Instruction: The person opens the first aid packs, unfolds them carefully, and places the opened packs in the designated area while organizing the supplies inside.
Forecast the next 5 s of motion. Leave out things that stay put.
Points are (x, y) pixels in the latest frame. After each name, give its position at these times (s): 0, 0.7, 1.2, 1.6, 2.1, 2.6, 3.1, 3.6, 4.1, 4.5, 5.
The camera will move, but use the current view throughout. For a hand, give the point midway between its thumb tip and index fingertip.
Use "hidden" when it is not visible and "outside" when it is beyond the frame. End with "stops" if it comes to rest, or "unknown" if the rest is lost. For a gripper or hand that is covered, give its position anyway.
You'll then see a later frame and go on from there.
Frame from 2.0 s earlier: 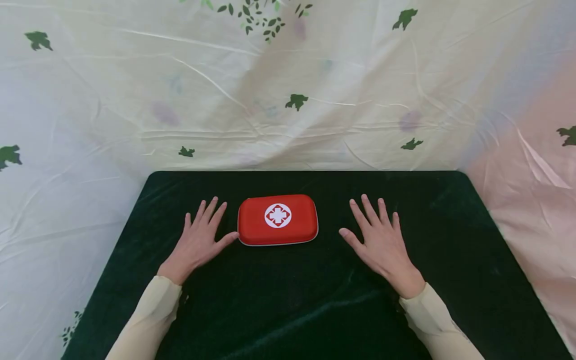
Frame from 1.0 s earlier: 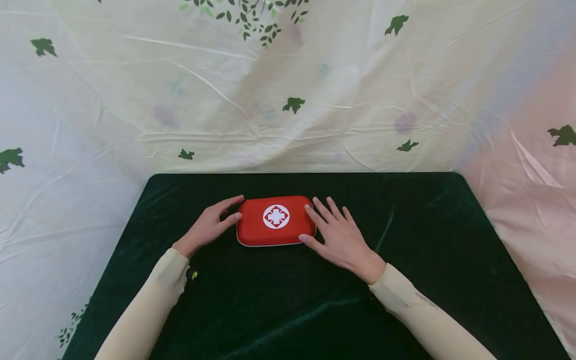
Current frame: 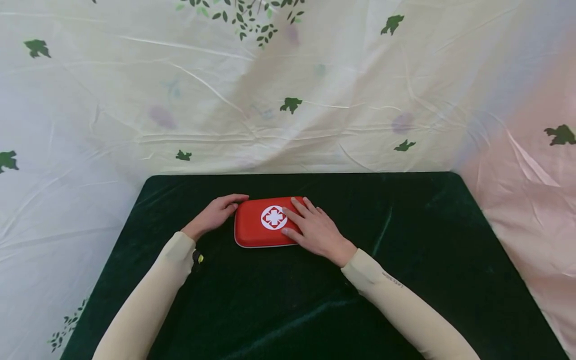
left hand: (245, 202) (246, 201) (241, 202) (237, 203) (234, 207) (231, 213) (230, 220) (231, 224) (231, 228) (231, 233) (230, 236)

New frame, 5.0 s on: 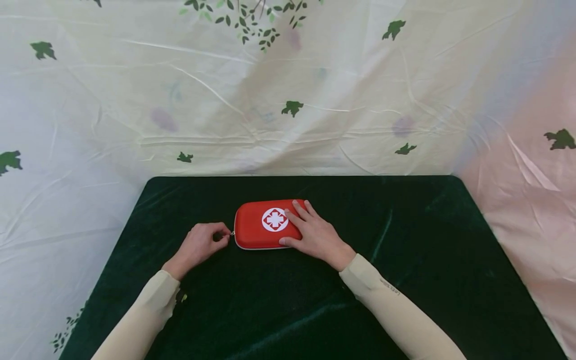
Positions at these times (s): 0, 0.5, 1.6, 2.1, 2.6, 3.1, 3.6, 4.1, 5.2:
red first aid case: (275, 224) (274, 225) (275, 224) (275, 224) (275, 224) (275, 224) (275, 225) (278, 226) (295, 236)
left hand: (231, 239) (231, 241) (232, 247) (235, 252) (238, 256) (247, 257) (246, 256) (245, 249) (258, 225)

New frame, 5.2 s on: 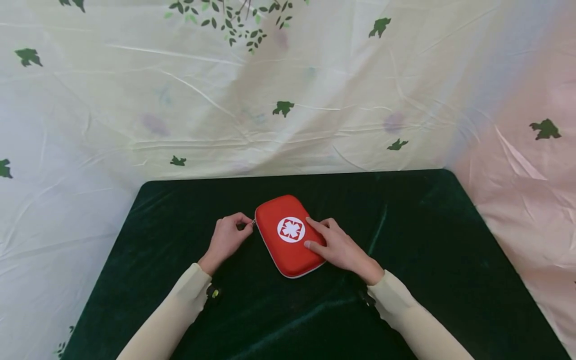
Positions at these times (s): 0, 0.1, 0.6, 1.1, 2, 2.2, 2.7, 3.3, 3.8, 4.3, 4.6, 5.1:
left hand: (253, 226) (255, 224) (262, 219) (262, 215) (261, 215) (261, 216) (260, 220) (261, 223) (261, 225) (261, 228) (261, 230) (262, 233)

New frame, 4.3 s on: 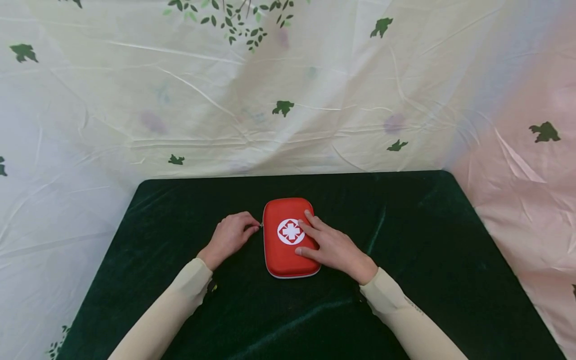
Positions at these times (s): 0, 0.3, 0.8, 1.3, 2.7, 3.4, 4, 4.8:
left hand: (260, 229) (260, 230) (260, 233) (260, 239) (261, 253) (262, 259) (263, 267) (265, 277)

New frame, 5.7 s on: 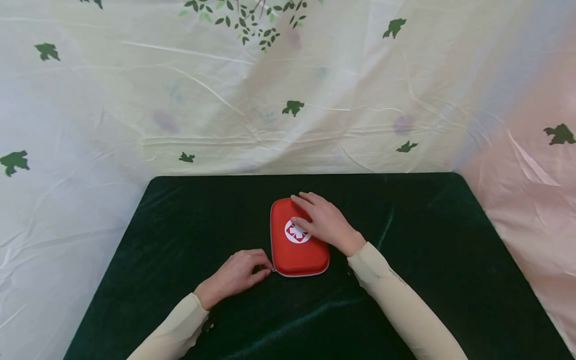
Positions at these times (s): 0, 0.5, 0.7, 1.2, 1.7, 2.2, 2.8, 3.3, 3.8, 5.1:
red first aid case: (299, 236) (300, 236) (301, 237) (304, 235) (308, 231) (311, 230) (313, 229) stops
left hand: (272, 273) (276, 273) (274, 271) (270, 256) (269, 239) (272, 231) (274, 220) (278, 211) (280, 209) (274, 214)
right hand: (295, 211) (294, 206) (298, 206) (315, 207) (328, 210) (337, 214) (342, 222) (344, 227) (337, 229) (323, 236)

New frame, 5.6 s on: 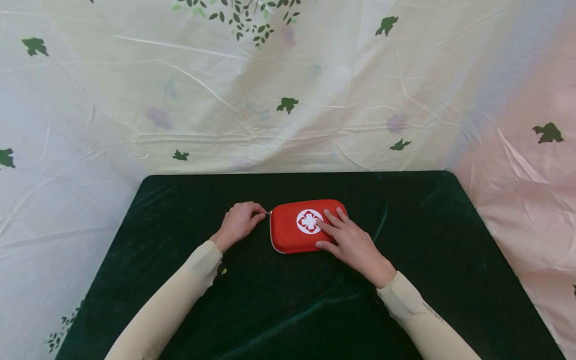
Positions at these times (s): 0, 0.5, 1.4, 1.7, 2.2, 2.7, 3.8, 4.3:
left hand: (266, 216) (265, 221) (264, 230) (265, 233) (266, 240) (266, 246) (276, 261) (276, 257)

